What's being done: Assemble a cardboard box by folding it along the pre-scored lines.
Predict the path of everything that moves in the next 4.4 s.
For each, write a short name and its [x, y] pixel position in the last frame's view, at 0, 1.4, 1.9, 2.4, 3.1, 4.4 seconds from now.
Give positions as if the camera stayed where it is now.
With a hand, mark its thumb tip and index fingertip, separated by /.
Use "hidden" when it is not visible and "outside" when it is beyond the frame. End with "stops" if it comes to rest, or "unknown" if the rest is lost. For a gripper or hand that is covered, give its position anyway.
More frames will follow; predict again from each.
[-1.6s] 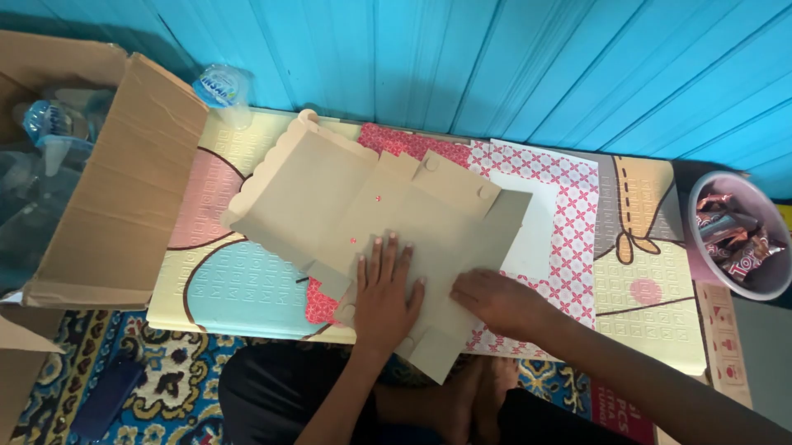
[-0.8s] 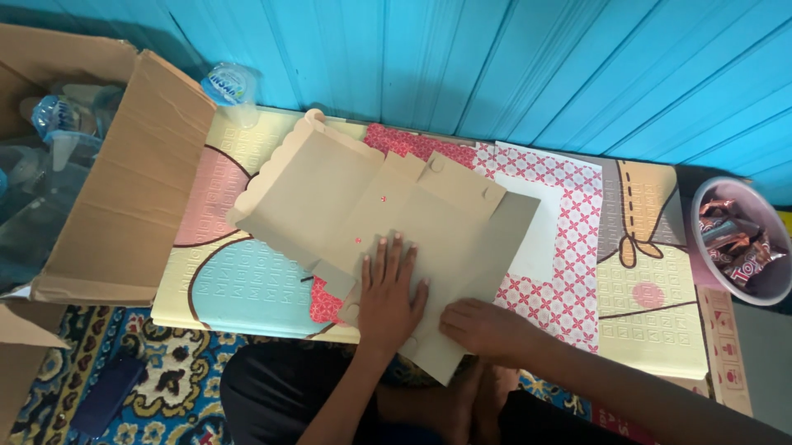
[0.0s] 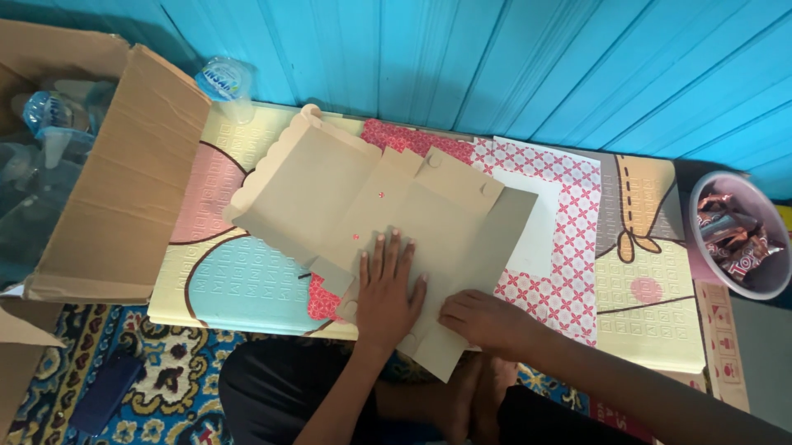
right hand: [467, 345]/[442, 321] [505, 279]/[473, 258] [511, 258]/[483, 238] [507, 278]/[476, 247] [487, 293]/[459, 281] [471, 334]/[443, 318]

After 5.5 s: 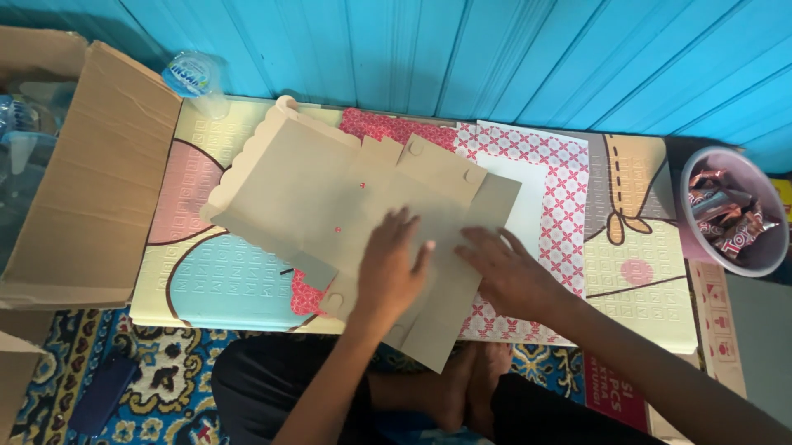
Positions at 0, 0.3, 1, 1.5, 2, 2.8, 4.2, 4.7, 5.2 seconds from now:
left hand: [433, 242]/[419, 215] [460, 227]/[467, 199] [460, 228]/[470, 200] [453, 237]/[463, 209] [456, 240]/[463, 210] [442, 260]/[450, 231] [438, 270]/[443, 240] [432, 282]/[434, 251] [433, 285]/[433, 254]
right hand: [483, 288]/[453, 249] [482, 283]/[480, 235] [472, 281]/[466, 235] [474, 285]/[466, 241] [468, 295]/[460, 245] [439, 291]/[437, 237] [447, 334]/[440, 278] [447, 328]/[438, 274] [448, 327]/[433, 277]

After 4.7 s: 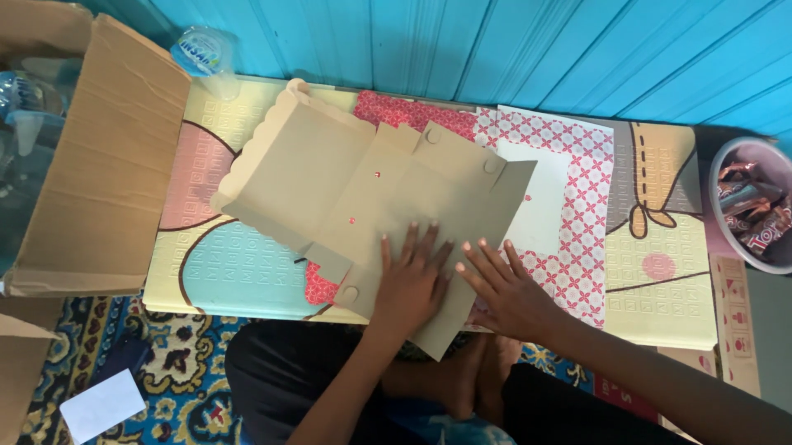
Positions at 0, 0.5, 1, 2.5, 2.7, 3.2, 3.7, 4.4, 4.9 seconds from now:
flat die-cut cardboard box blank: [386, 200] [388, 205] [386, 207] [353, 220] [351, 218] [356, 213] [357, 213] [368, 207] [365, 208]
left hand: [449, 275]/[452, 243] [450, 279]/[450, 246] [447, 281]/[447, 248] [422, 358]/[403, 327] [392, 347]/[395, 315] [386, 349]/[394, 315] [384, 357]/[390, 313] [413, 340]/[419, 309] [411, 346]/[417, 313]
right hand: [463, 321]/[456, 267] [463, 320]/[450, 270] [441, 314]/[428, 258] [471, 276]/[451, 264] [469, 264]/[449, 262] [473, 267]/[452, 266] [478, 273]/[452, 265] [482, 272]/[466, 261] [483, 279]/[457, 265]

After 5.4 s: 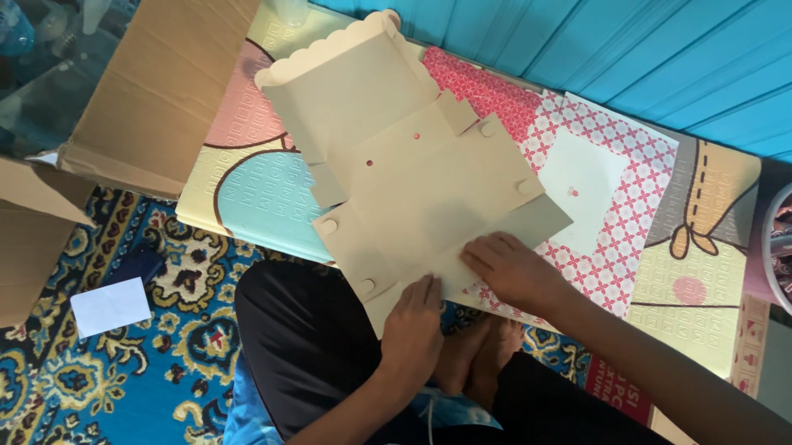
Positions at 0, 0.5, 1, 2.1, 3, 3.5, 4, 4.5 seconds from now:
flat die-cut cardboard box blank: [403, 166] [404, 164] [403, 166] [395, 174] [393, 166] stops
left hand: [427, 310]/[438, 277] [428, 306]/[441, 272] [438, 300]/[443, 271] [430, 309]/[446, 272] [407, 241]/[413, 196] [402, 224]/[403, 191] [401, 222]/[401, 189] [398, 222]/[397, 188]
right hand: [487, 272]/[461, 254] [469, 279]/[446, 264] [483, 273]/[462, 259] [516, 257]/[490, 238] [478, 213]/[476, 200] [501, 247]/[491, 236] [481, 245]/[479, 239] [449, 241]/[451, 230]

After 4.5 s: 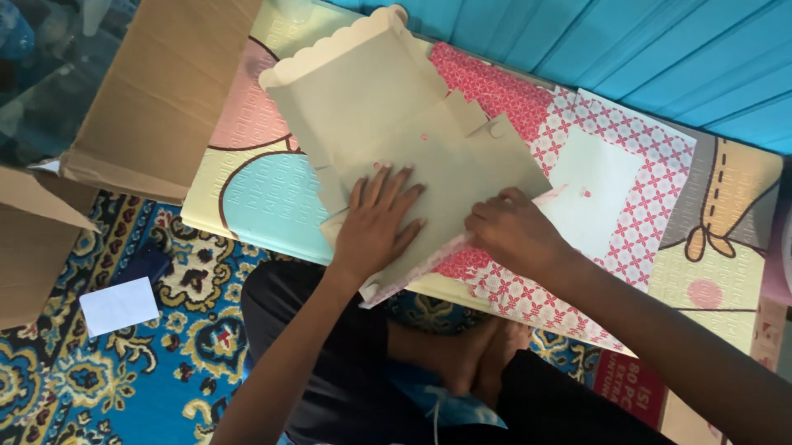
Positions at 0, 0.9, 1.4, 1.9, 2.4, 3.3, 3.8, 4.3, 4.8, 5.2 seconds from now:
right hand: [473, 240]/[476, 229] [477, 288]/[472, 262] [434, 274]/[448, 255] [410, 282]/[427, 242] [409, 297]/[430, 260] [433, 269]/[456, 222] [457, 248]/[485, 204] [471, 246]/[495, 200] [475, 240]/[506, 187] [487, 233]/[516, 181]

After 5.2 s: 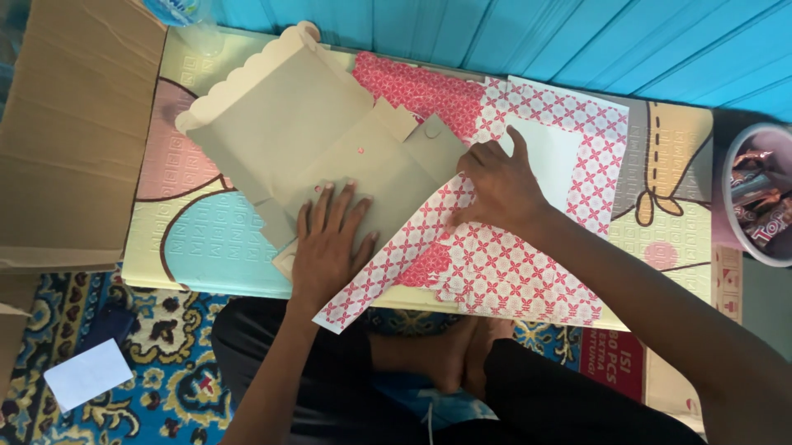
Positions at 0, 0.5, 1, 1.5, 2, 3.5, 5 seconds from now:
right hand: [445, 228]/[464, 171] [444, 231]/[448, 202] [425, 223]/[431, 217] [462, 242]/[456, 238] [466, 242]/[458, 241] [416, 249]/[413, 246] [375, 294]/[377, 272]

